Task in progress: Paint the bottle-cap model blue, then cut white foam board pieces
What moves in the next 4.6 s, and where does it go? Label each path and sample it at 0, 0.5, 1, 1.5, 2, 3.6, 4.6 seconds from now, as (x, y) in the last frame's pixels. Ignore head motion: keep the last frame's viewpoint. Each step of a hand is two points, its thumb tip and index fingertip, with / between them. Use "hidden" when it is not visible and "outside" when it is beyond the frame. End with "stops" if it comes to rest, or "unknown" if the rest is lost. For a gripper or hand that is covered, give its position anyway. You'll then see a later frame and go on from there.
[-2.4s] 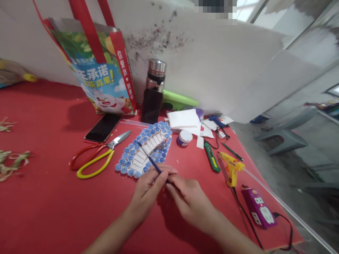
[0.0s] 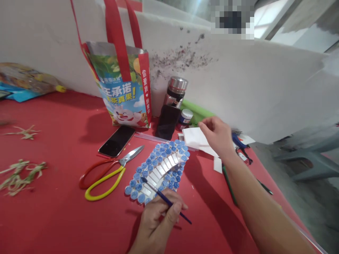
blue and white bottle-cap model: (159, 170) (159, 170) (159, 170) (159, 170) (159, 170) (159, 174) (128, 179)
dark blue paintbrush: (166, 200) (163, 191) (201, 135) (194, 114) (188, 112) hidden hidden
scissors with red and yellow handles: (115, 168) (115, 168) (115, 168) (115, 168) (115, 168) (116, 167) outside
left hand: (176, 202)/(185, 209) (180, 203)/(188, 201) (181, 206)/(188, 193) (180, 207)/(189, 198) (181, 207)/(190, 200) (98, 186)/(103, 176) outside
right hand: (198, 125)/(201, 126) (177, 218)/(178, 221) (208, 149)/(206, 151) (204, 119)/(201, 122) (196, 115)/(195, 116) (156, 222)/(175, 171) (166, 211)/(172, 179)

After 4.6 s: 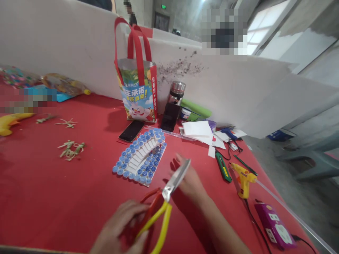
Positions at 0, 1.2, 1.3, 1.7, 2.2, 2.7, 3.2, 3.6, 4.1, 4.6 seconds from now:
blue and white bottle-cap model: (141, 156) (141, 156) (141, 156) (141, 156) (141, 156) (141, 156) (141, 156) (127, 144) (125, 136) (124, 135)
scissors with red and yellow handles: (162, 201) (203, 181) stops
black smartphone: (132, 131) (133, 130) (131, 129) (123, 126) (177, 174) (185, 180) (166, 169) (151, 156) (155, 145) (153, 143)
small thin red stick: hidden hidden hidden hidden (127, 141) (125, 140) (110, 139) (99, 141) (92, 132) hidden
left hand: (143, 229)/(146, 210) (136, 138)/(128, 132) (135, 140)/(125, 132) (124, 134)/(120, 131) (173, 192)/(168, 161) (123, 139)/(123, 141) (108, 146)/(110, 143) (99, 145)/(96, 143) (90, 137)/(91, 133) (137, 147)/(139, 146)
right hand: (169, 173)/(173, 156) (165, 186)/(172, 165) (157, 190)/(164, 165) (164, 188)/(171, 166) (189, 167)/(176, 160) (194, 163)/(180, 165) (173, 154)/(164, 158) (158, 144)/(150, 146) (162, 136)/(156, 137) (172, 138)/(168, 138)

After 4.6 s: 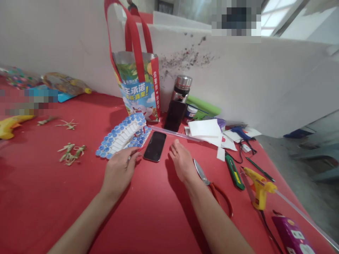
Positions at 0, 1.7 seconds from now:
left hand: (138, 152)/(140, 150) (157, 166)/(157, 158)
right hand: (177, 141)/(172, 141) (185, 134)/(177, 134)

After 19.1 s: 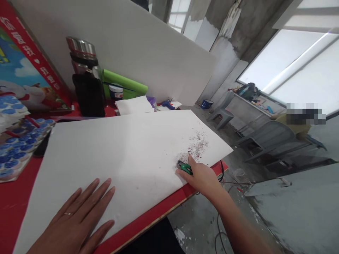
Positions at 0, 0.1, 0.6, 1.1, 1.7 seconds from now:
green utility knife: (185, 167) (183, 164) (173, 165) (167, 155) (118, 160)
left hand: (107, 223)/(116, 192) (109, 223)/(117, 193) (105, 229)/(111, 195) (107, 172)/(114, 164) (122, 151)/(125, 154)
right hand: (179, 170)/(189, 157) (178, 166)/(184, 158) (169, 168)/(167, 150) (164, 163)/(160, 145) (114, 177)/(119, 172)

